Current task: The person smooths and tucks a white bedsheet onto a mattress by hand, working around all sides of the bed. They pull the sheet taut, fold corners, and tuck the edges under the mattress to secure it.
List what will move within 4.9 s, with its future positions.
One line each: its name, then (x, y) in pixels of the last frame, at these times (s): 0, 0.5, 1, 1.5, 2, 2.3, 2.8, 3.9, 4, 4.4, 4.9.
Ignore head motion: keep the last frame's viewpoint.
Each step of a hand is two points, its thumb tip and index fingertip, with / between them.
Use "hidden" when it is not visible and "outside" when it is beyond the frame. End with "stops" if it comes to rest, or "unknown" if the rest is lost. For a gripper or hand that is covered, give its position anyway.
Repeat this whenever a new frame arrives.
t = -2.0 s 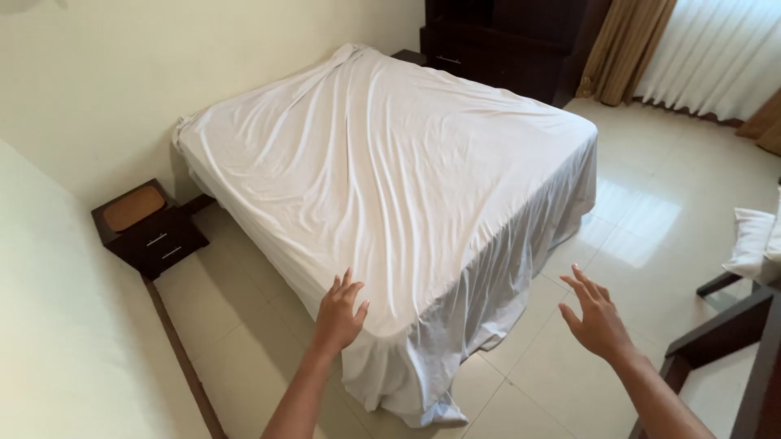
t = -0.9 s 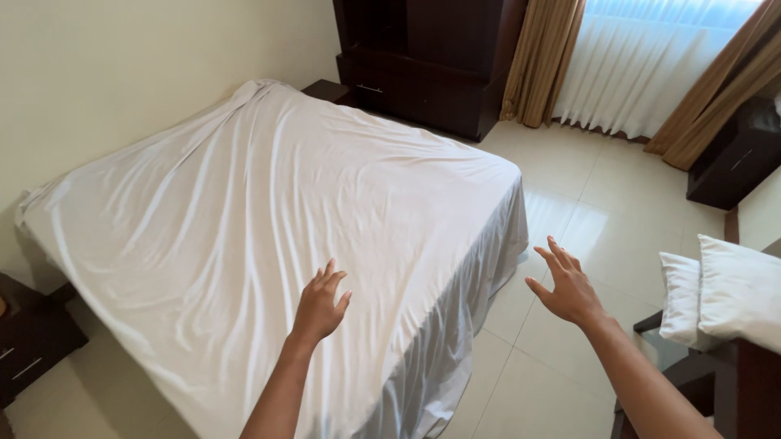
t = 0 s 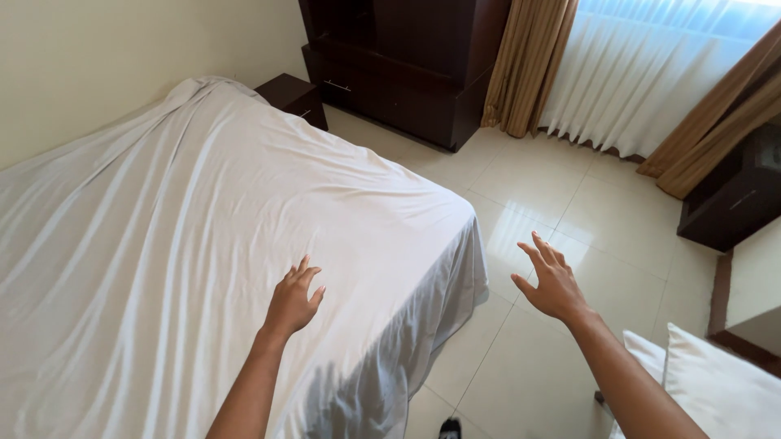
left hand: (322, 290)/(318, 272) (371, 203)/(363, 186) (409, 132)/(396, 116) (419, 110)/(406, 99) (401, 96)/(387, 88) (390, 84)/(375, 79) (367, 66)/(352, 62) (306, 55)/(292, 53) (299, 53)/(286, 51) (272, 51)/(259, 51) (252, 51)/(239, 50)
right hand: (514, 278)/(521, 244) (519, 190)/(524, 162) (512, 124)/(517, 99) (506, 88)/(503, 68) (476, 60)/(469, 44) (451, 47)/(443, 32) (406, 33)/(396, 20) (326, 18)/(314, 10) (319, 18)/(307, 10) (286, 18)/(274, 9) (255, 17)/(242, 10)

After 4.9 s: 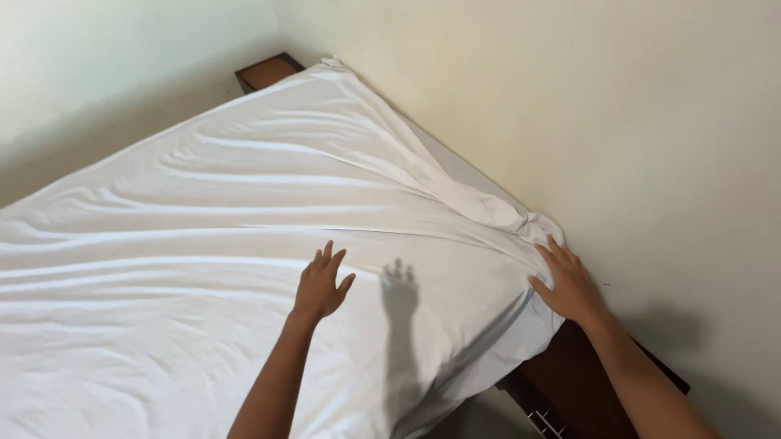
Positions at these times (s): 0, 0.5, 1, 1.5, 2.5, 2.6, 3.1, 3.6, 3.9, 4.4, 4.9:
white bedsheet: (244, 256) (244, 256) (244, 256) (244, 256) (244, 256) (244, 256) (346, 192) stops
left hand: (351, 277)/(342, 250) (359, 258)/(346, 235) (366, 246)/(354, 226) (364, 223)/(355, 207) (460, 220)/(446, 205) (460, 219)/(444, 205) (461, 218)/(441, 207) (462, 220)/(441, 208) (461, 221)/(440, 210) (474, 211)/(439, 213) (454, 225)/(443, 230)
right hand: (532, 279)/(538, 244) (537, 253)/(539, 221) (529, 232)/(528, 202) (495, 208)/(492, 184) (477, 205)/(467, 185) (476, 204)/(467, 183) (476, 193)/(456, 174) (468, 200)/(451, 179) (466, 202)/(446, 177) (468, 203)/(445, 186) (475, 206)/(453, 185)

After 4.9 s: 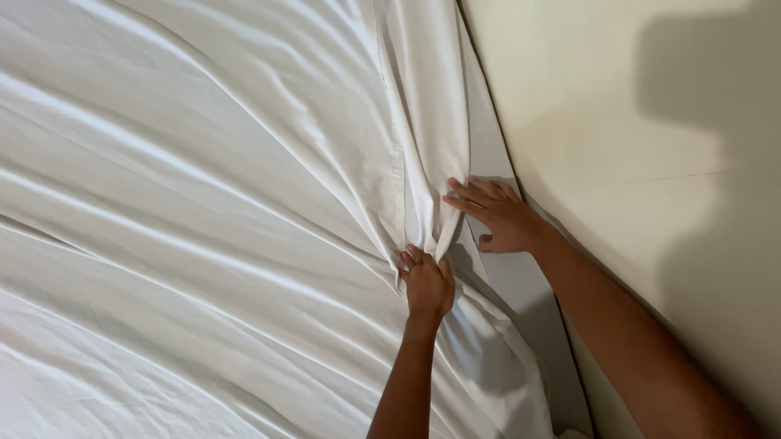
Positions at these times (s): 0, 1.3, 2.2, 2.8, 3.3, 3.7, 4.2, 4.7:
white bedsheet: (232, 232) (215, 229) (218, 233) (221, 227) (238, 215) (245, 207) (250, 202) (251, 202)
left hand: (442, 261)/(424, 257) (402, 273)/(400, 253) (461, 208)/(452, 183) (474, 244)/(458, 210) (465, 229)/(452, 189) (480, 223)/(465, 188) (472, 224)/(460, 190) (484, 225)/(486, 197)
right hand: (485, 243)/(445, 197) (434, 256)/(399, 247) (467, 191)/(458, 167) (482, 212)/(467, 189) (497, 221)/(483, 193) (494, 213)/(495, 180) (483, 233)/(480, 200) (484, 254)/(479, 231)

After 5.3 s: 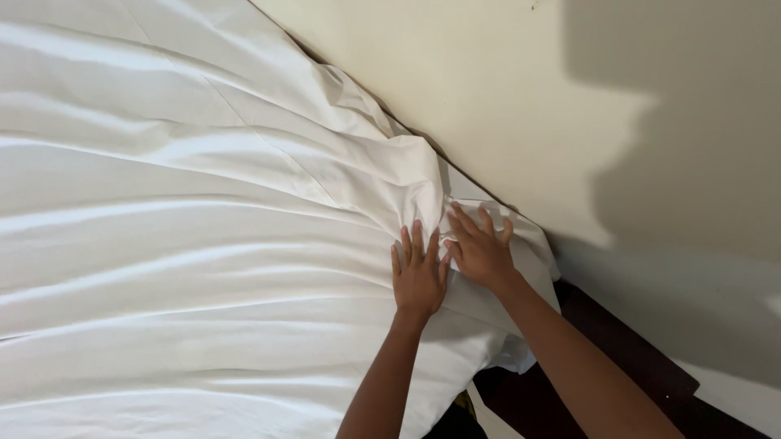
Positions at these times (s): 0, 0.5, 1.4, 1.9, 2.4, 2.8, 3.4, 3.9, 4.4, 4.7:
white bedsheet: (220, 238) (210, 243) (204, 220) (219, 213) (226, 222) (229, 239) (207, 269) (192, 259) (184, 253) (185, 246)
left hand: (447, 256)/(435, 230) (451, 266)/(442, 235) (443, 307)/(445, 269) (446, 315)/(443, 277) (422, 310)/(431, 291) (431, 317)/(434, 308) (399, 390)/(409, 375) (384, 411)/(398, 400) (373, 404)/(384, 395) (351, 409)/(365, 394)
right hand: (447, 244)/(450, 216) (463, 247)/(485, 215) (477, 288)/(478, 261) (475, 302)/(477, 293) (456, 319)/(457, 300) (461, 332)/(463, 331) (414, 412)/(414, 412) (403, 431)/(403, 430) (400, 404)/(397, 380) (392, 406)/(392, 382)

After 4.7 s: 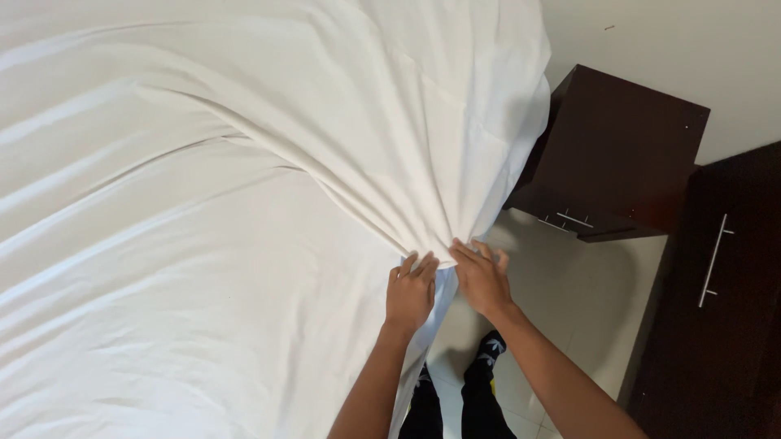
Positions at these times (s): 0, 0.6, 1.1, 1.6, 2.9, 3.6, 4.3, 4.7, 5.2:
white bedsheet: (232, 195) (219, 220) (199, 243) (178, 241) (170, 245) (178, 246) (175, 149) stops
left hand: (430, 279)/(436, 261) (413, 319)/(398, 284) (378, 304)/(367, 285) (363, 334)/(351, 307) (302, 384)/(304, 368) (300, 407)/(302, 389) outside outside outside
right hand: (460, 269)/(451, 251) (419, 310)/(407, 282) (392, 300)/(394, 299) (387, 330)/(384, 326) (345, 425)/(339, 378) (340, 403)/(330, 384) outside outside outside

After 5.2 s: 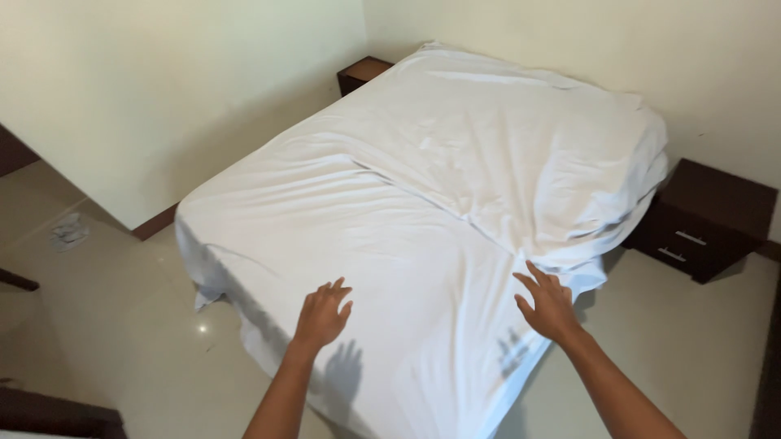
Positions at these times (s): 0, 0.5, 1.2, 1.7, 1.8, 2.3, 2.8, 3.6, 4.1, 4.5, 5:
left hand: (349, 304)/(348, 289) (256, 300)/(257, 285) (241, 270)/(242, 255) (168, 240)/(172, 228) (151, 231)/(157, 219) (129, 192)/(136, 181) (135, 140)/(142, 132) (164, 118)/(173, 115) (168, 109)/(176, 107) (198, 118)/(204, 117) (232, 137)/(238, 131)
right hand: (517, 299)/(516, 275) (438, 269)/(437, 247) (411, 237)/(410, 215) (342, 212)/(346, 188) (326, 209)/(331, 186) (286, 184)/(294, 163) (279, 146)/(287, 128) (280, 134)/(291, 120) (244, 125)/(255, 115) (242, 131)/(252, 122) (254, 141)/(262, 131)

